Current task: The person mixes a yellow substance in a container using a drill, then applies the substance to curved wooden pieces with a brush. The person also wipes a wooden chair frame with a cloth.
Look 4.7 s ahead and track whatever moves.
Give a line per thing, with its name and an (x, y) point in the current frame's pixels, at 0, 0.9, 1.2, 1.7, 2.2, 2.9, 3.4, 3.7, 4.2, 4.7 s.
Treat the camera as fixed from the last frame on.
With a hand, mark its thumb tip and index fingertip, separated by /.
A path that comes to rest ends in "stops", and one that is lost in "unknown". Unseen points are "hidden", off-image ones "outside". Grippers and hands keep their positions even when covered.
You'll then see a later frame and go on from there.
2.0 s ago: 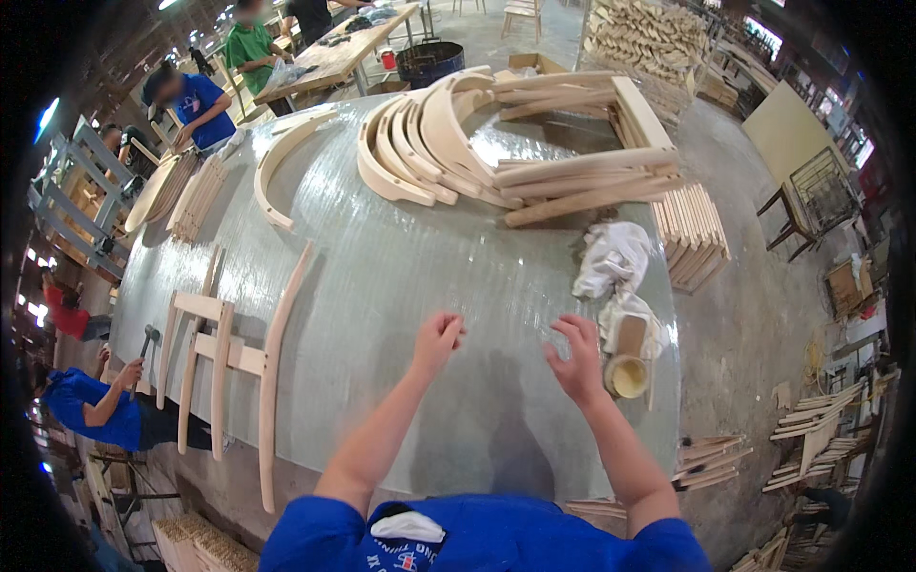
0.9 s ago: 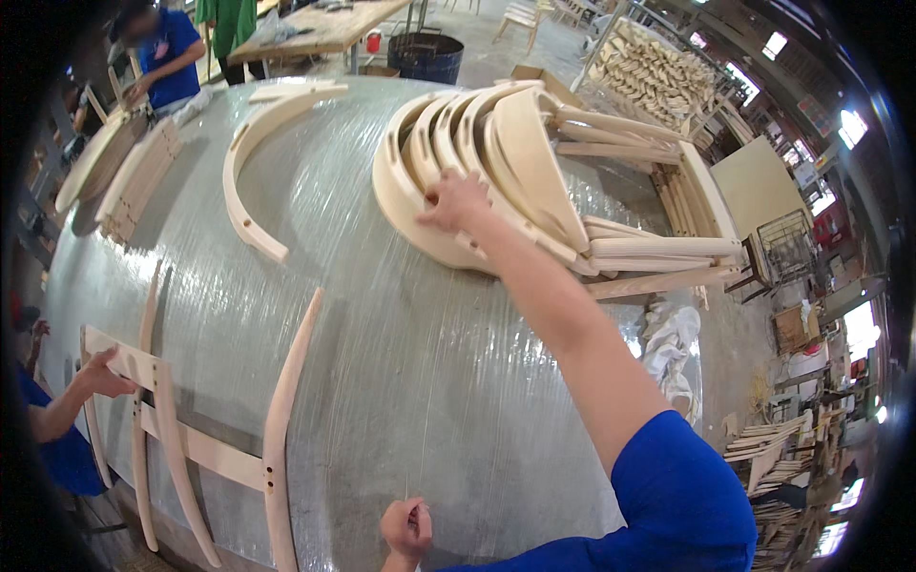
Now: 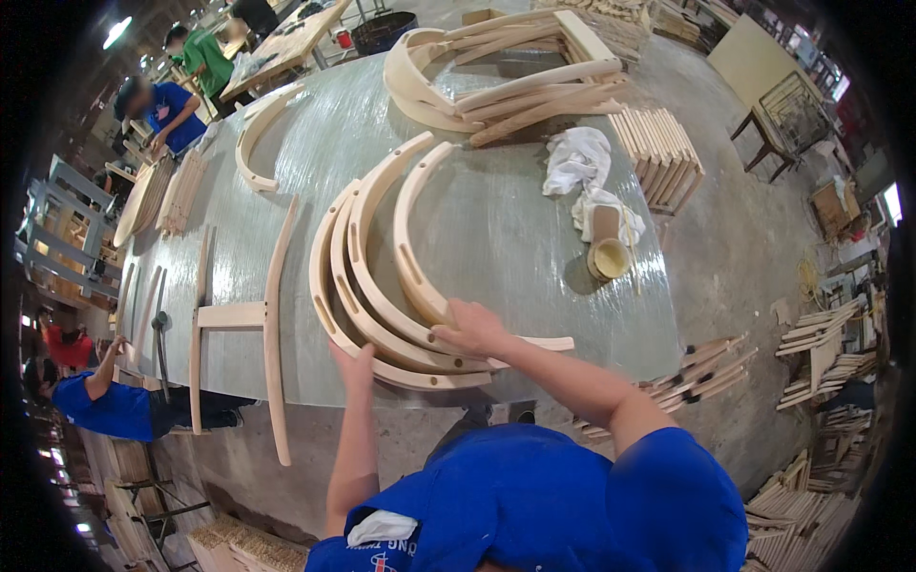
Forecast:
bunch of curved wooden backrests: (375, 303) (390, 264) (445, 255) (433, 252) (448, 247) (454, 252) (433, 243) stops
cup of yellow glue with brown handle: (608, 255) (608, 255) (608, 255) (608, 255) (608, 255) (608, 255) (608, 255) (608, 255) (621, 272) (518, 265)
thin wooden applicator stick: (639, 265) (639, 265) (639, 265) (639, 265) (639, 265) (639, 265) (642, 223) (688, 230) (711, 263) (559, 234)
left hand: (369, 348)/(338, 326) (326, 286)/(332, 255) (393, 229)/(405, 204) (319, 378)/(310, 358) (316, 394)/(309, 369) (337, 368)/(315, 344) (576, 211)/(573, 201) (599, 221)/(591, 203) (621, 242)/(621, 250) (490, 224)/(512, 227)
right hand: (434, 327)/(448, 313) (323, 381)/(329, 360) (372, 322)/(379, 299) (564, 383)/(584, 365) (577, 337)/(590, 324) (658, 332)/(660, 330) (642, 261)/(642, 245) (678, 249)/(673, 236) (714, 263)/(697, 267) (547, 242)/(548, 240)

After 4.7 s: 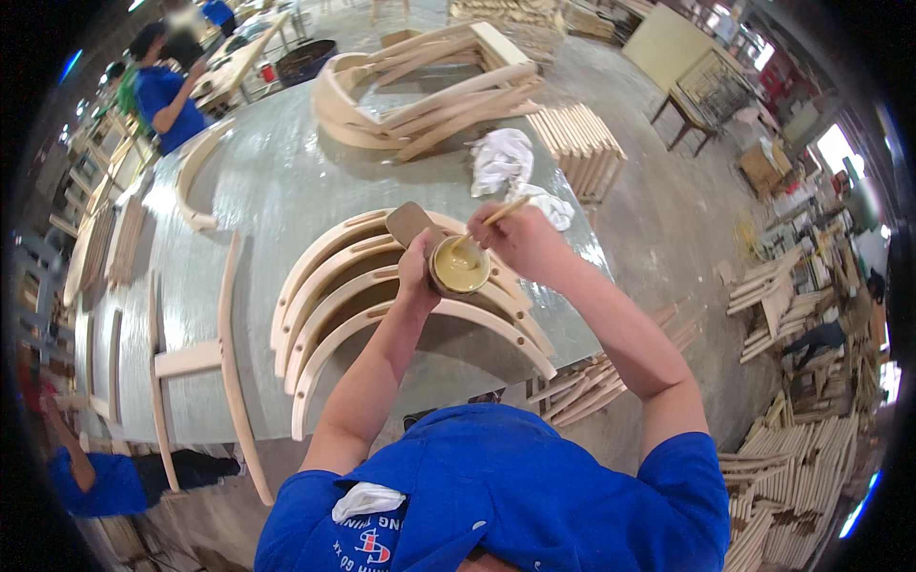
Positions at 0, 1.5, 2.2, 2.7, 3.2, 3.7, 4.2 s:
cup of yellow glue with brown handle: (457, 263) (355, 402) (399, 427) (405, 421) (404, 409) (401, 397) (410, 404)
thin wooden applicator stick: (490, 220) (392, 389) (433, 439) (438, 438) (431, 406) (425, 422) (401, 394)
left hand: (425, 230)/(446, 231) (283, 402)/(311, 374) (342, 425)/(367, 402) (347, 418)/(372, 397) (344, 404)/(369, 385) (340, 395)/(369, 375) (350, 398)/(380, 378)
right hand: (480, 231)/(480, 229) (380, 402)/(379, 394) (426, 435)/(429, 431) (433, 439)/(431, 434) (431, 406)/(431, 402) (418, 427)/(420, 420) (408, 400)/(413, 401)

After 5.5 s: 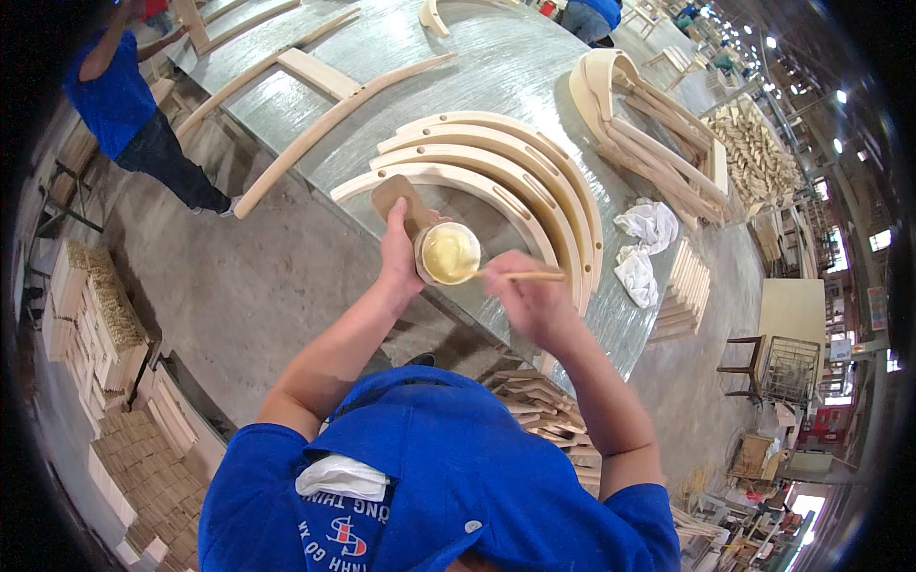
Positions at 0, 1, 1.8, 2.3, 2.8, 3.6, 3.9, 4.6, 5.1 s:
cup of yellow glue with brown handle: (447, 252) (443, 251) (459, 272) (452, 270) (417, 232) (381, 130) (402, 116) (329, 159) (321, 168)
thin wooden applicator stick: (515, 276) (520, 243) (517, 234) (537, 256) (523, 219) (444, 137) (442, 137) (469, 96) (457, 92)
left hand: (407, 200)/(441, 214) (398, 201)/(432, 214) (419, 210)/(452, 230) (433, 202)/(459, 229) (390, 172)/(418, 196) (347, 90)/(378, 104) (370, 78)/(396, 92) (294, 137)/(321, 142) (286, 146)/(308, 148)
right hand: (494, 276)/(491, 276) (511, 247)/(516, 246) (506, 239)/(506, 241) (536, 271)/(534, 263) (517, 225)/(518, 221) (460, 139)/(460, 137) (463, 139)/(455, 148) (462, 94)/(470, 101) (452, 90)/(459, 93)

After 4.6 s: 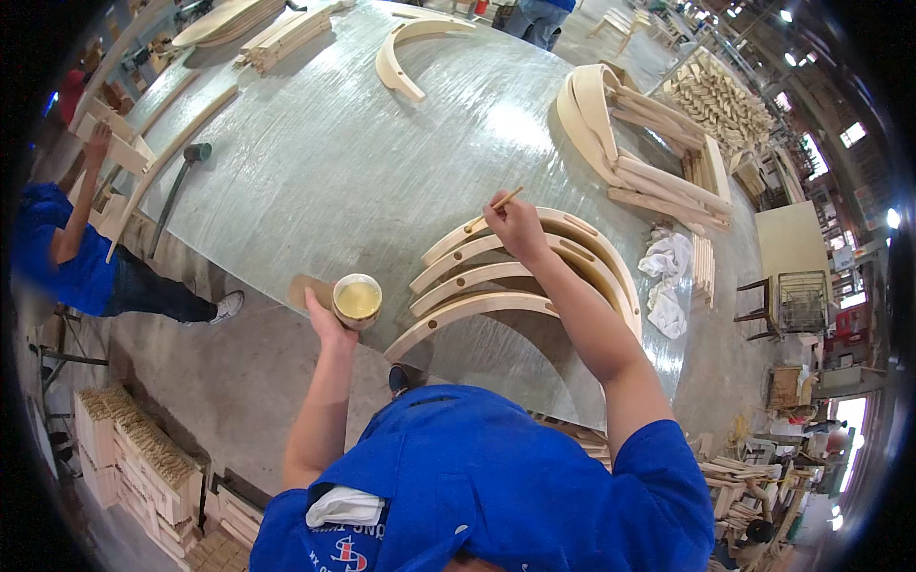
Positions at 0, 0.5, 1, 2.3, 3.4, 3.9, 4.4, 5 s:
cup of yellow glue with brown handle: (355, 300) (348, 310) (363, 303) (418, 249) (368, 285) (370, 288) (400, 280) (439, 298)
thin wooden applicator stick: (495, 207) (482, 207) (483, 203) (500, 233) (474, 236) (469, 235) (493, 230) (518, 263)
left hand: (307, 288)/(336, 281) (302, 302)/(323, 290) (315, 291)/(344, 283) (359, 231)/(391, 226) (316, 285)/(341, 271) (319, 286)/(345, 274) (341, 269)/(370, 261) (379, 283)/(409, 272)
right hand: (488, 207)/(497, 211) (476, 206)/(484, 206) (476, 204)/(484, 205) (513, 229)/(509, 226) (471, 234)/(481, 235) (466, 231)/(473, 231) (484, 228)/(491, 234) (516, 259)/(514, 266)

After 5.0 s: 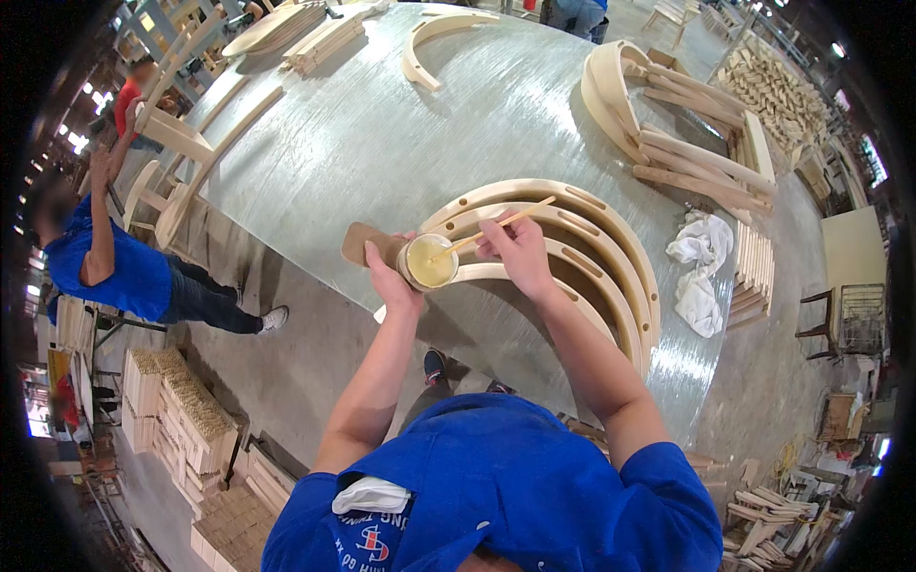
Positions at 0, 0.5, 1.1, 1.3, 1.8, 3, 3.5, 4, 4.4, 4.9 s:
cup of yellow glue with brown handle: (426, 262) (422, 264) (412, 269) (408, 267) (404, 263) (396, 259) (364, 279) (370, 281) (374, 279) (395, 269)
thin wooden applicator stick: (495, 226) (491, 258) (475, 255) (484, 259) (471, 262) (506, 239) (475, 227) (466, 222) (464, 218) (451, 237)
left hand: (367, 244)/(399, 237) (361, 248)/(394, 240) (353, 244)/(385, 238) (349, 243)/(381, 237) (346, 238)/(377, 233) (344, 246)/(377, 237) (316, 271)/(346, 261) (320, 272)/(348, 264) (326, 267)/(356, 259) (341, 245)/(373, 241)
right hand: (491, 222)/(492, 230) (500, 249)/(500, 252) (468, 246)/(474, 257) (490, 248)/(487, 253) (465, 258)/(468, 260) (498, 230)/(500, 239) (462, 228)/(476, 232) (453, 224)/(467, 227) (451, 221)/(462, 220) (431, 238)/(442, 245)

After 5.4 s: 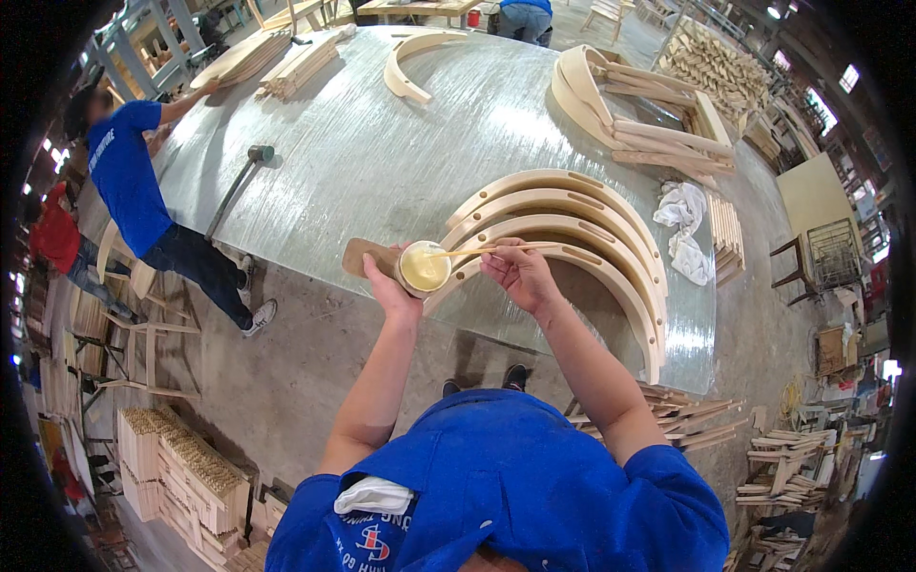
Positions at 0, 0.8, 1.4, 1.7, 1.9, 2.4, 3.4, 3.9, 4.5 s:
cup of yellow glue with brown handle: (422, 269) (392, 295) (384, 298) (385, 301) (387, 302) (391, 310) (593, 308) (554, 335) (546, 350)
thin wooden applicator stick: (487, 250) (483, 250) (469, 247) (468, 249) (469, 248) (488, 240) (644, 306) (691, 321) (669, 326)
left hand: (365, 257)/(395, 249) (341, 290)/(368, 278) (332, 293)/(359, 281) (333, 296)/(361, 283) (335, 297)/(363, 285) (339, 304)/(365, 293) (550, 287)/(573, 281) (518, 319)/(537, 313) (509, 340)/(528, 329)
right hand: (502, 239)/(500, 243) (473, 252)/(485, 254) (460, 252)/(472, 253) (460, 253)/(472, 253) (459, 252)/(471, 253) (474, 247)/(488, 251) (650, 296)/(645, 304) (687, 320)/(691, 326) (664, 329)/(669, 326)

